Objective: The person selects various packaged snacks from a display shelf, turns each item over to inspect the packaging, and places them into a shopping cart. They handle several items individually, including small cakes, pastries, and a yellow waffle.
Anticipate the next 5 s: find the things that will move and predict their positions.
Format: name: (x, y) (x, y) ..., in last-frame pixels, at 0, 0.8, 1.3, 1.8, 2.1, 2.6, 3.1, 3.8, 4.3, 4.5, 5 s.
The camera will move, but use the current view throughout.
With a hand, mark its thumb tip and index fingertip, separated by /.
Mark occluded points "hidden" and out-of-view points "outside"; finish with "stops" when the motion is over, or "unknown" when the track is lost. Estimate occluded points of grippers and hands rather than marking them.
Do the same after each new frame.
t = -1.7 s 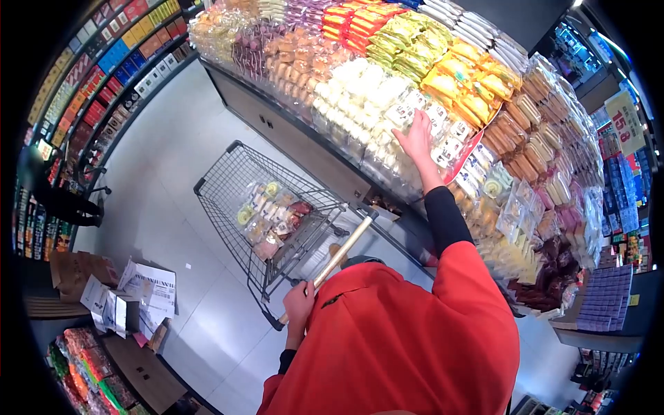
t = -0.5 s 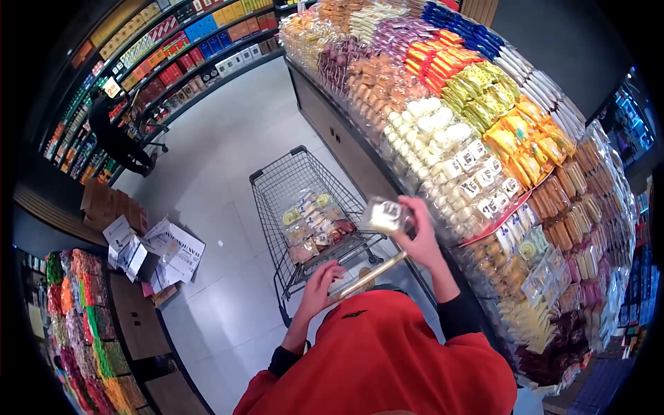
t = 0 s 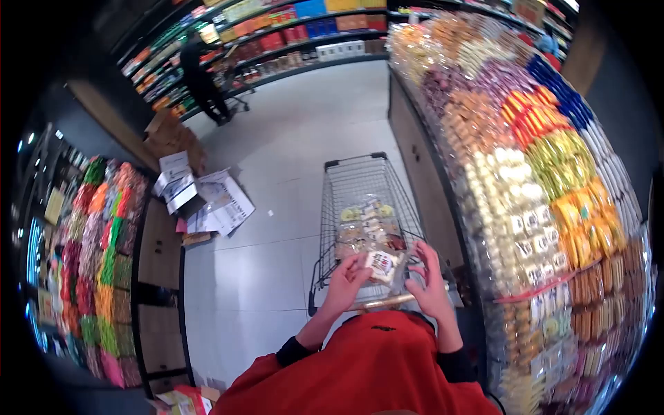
wrapped pale cake with black-and-white label: (382, 266) (386, 267) (379, 269) (381, 267) (379, 268) (380, 275) (384, 274) (408, 248) (379, 243) (370, 245) (368, 247)
left hand: (367, 270)/(365, 253) (369, 279)/(366, 257) (363, 282)/(365, 261) (365, 277)/(363, 259) (364, 275)/(361, 259) (363, 278)/(360, 257) (370, 285)/(367, 264) (378, 299)/(374, 292) (378, 304)/(373, 301) stops
right hand: (405, 280)/(420, 242) (395, 282)/(394, 256) (393, 280)/(388, 258) (393, 279)/(395, 248) (388, 276)/(388, 252) (392, 283)/(387, 276) (394, 288)/(391, 267) (410, 253)/(415, 244) (378, 245)/(384, 244) (372, 246)/(378, 245) (377, 247)/(378, 244)

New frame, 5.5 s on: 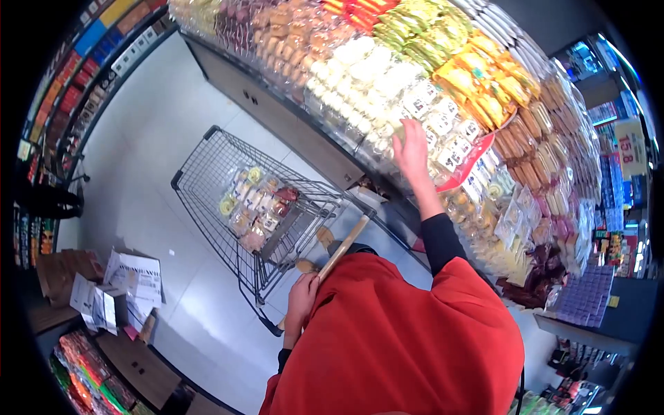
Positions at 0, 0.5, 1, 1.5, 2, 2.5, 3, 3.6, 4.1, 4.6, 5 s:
wrapped pale cake with black-and-white label: hidden (448, 114) (448, 114) (463, 124) (303, 257) (274, 281) (279, 287) (284, 284) (281, 200) (276, 207) (259, 197)
left hand: (316, 278)/(316, 275) (303, 286)/(302, 280) (309, 290)/(307, 282) (313, 285)/(310, 274) (283, 272)/(271, 251) (265, 296)/(251, 280) (276, 300)/(256, 284) (282, 303)/(273, 291) (297, 290)/(288, 285) (291, 290)/(286, 286) (283, 283)/(278, 283)
right hand: (397, 137)/(403, 120) (427, 137)/(442, 119) (445, 133)/(453, 119) (457, 135)/(468, 120) (324, 270)/(312, 244) (293, 292)/(276, 255) (297, 287)/(282, 263) (296, 280)/(275, 255) (283, 202)/(283, 191) (278, 206)/(282, 192) (270, 216)/(270, 209)

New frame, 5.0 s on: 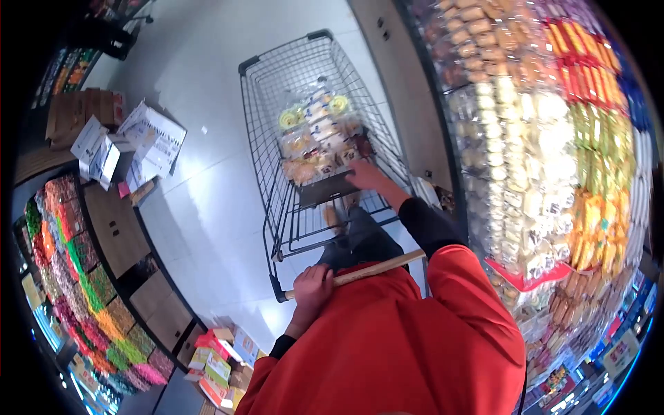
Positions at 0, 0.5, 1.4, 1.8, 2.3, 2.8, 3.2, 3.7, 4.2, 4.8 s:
wire shopping cart: (316, 147) (317, 130) (316, 122) (316, 130) stops
round pale bun in clear wrapper: hidden hidden hidden hidden hidden (565, 178) (565, 178) (568, 178) (531, 199) (329, 318)
left hand: (329, 273)/(325, 269) (345, 260)/(332, 254) (348, 263)/(333, 246) (322, 261)/(313, 244) (269, 244)/(264, 232) (333, 295)/(329, 274) (330, 280)/(329, 267) (345, 262)/(340, 248) (354, 271)/(356, 252) (310, 317)/(311, 291)
right hand: (346, 178)/(349, 169) (283, 311)/(278, 302) (268, 319)/(268, 311) (253, 312)/(254, 305) (243, 306)/(242, 300) (330, 315)/(324, 304) (550, 181)/(557, 195) (558, 190)/(559, 192) (536, 224)/(545, 211) (365, 339)/(350, 298)

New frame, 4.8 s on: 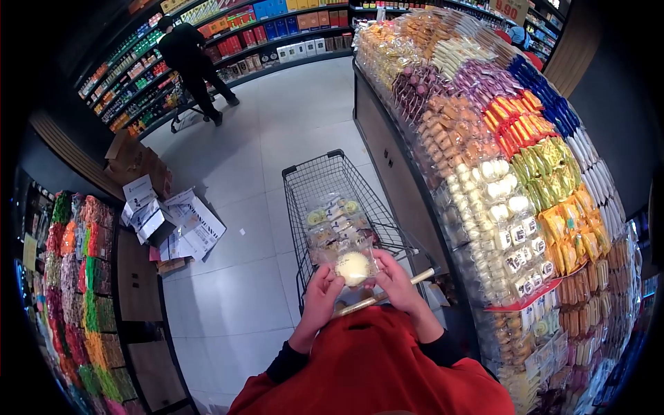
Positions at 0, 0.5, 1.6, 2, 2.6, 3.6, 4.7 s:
round pale bun in clear wrapper: (353, 268) (350, 270) (342, 271) (345, 268) (363, 229) (363, 218) (363, 218)
left hand: (340, 277)/(342, 262) (344, 288)/(341, 265) (339, 281)/(320, 253) (340, 276)/(336, 259) (362, 305)/(354, 306) (355, 303)/(349, 302) (347, 290)/(346, 281)
right hand: (375, 273)/(365, 254) (364, 279)/(361, 258) (357, 281)/(366, 242) (359, 276)/(355, 254) (366, 231)/(368, 234) (366, 215)/(364, 215) (480, 207)/(497, 197)

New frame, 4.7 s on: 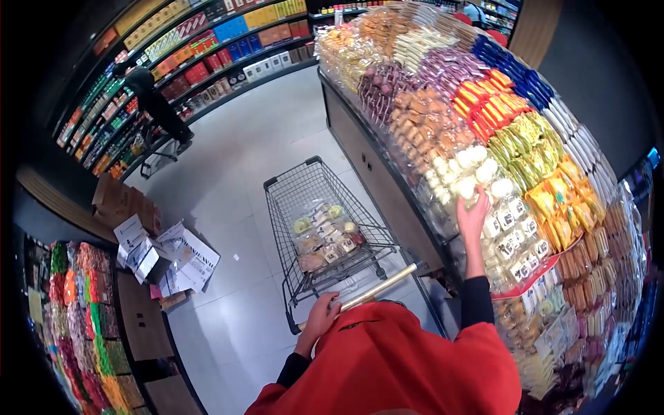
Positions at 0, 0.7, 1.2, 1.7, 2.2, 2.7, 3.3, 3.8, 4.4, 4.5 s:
round pale bun in clear wrapper: (468, 188) (315, 281) (316, 286) (328, 284) (325, 289) (329, 287) (334, 283) (326, 286) (346, 251) (353, 236)
left hand: (339, 304)/(337, 296) (306, 293)/(294, 273) (307, 299)/(295, 277) (321, 302)/(308, 281) (322, 305)/(311, 286) (322, 303)/(311, 287) (327, 303)/(306, 274) (308, 298)/(305, 283) (328, 305)/(323, 297) (334, 308)/(330, 303)
right hand: (460, 200)/(476, 187) (333, 291)/(327, 255) (332, 284)/(329, 272) (340, 294)/(336, 272) (339, 299)/(331, 277) (341, 299)/(340, 256) (346, 278)/(339, 260) (340, 282)/(331, 272) (352, 257)/(353, 241) (355, 243)/(358, 228)

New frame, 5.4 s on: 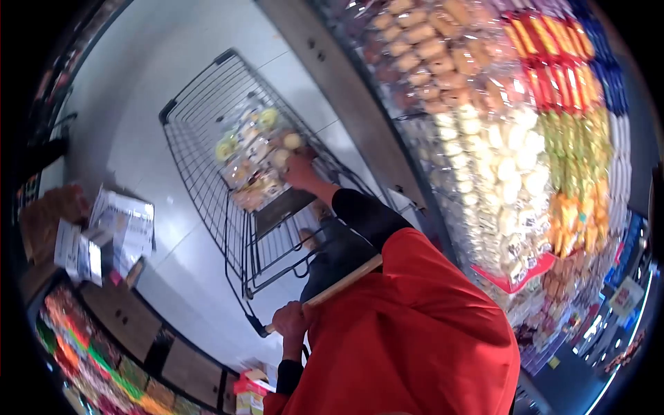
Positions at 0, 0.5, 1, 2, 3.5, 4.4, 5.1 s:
wire shopping cart: (256, 171) (254, 159) (250, 153) (249, 142) stops
round pale bun in clear wrapper: (281, 158) (271, 130) stops
round pale bun in clear wrapper: hidden (550, 142) (538, 142) (274, 329) (275, 334) (258, 149) (235, 129)
left hand: (306, 304)/(299, 312) (284, 282)/(279, 291) (285, 278)/(278, 284) (266, 328)/(238, 301) (277, 329)/(257, 313) (290, 276)/(285, 279) (268, 258)/(267, 267)
right hand: (286, 173)/(289, 160) (488, 155)/(501, 144) (512, 149)/(532, 141) (317, 346)/(323, 333) (295, 344)/(269, 321) (256, 152)/(266, 138) (249, 149)/(250, 137)

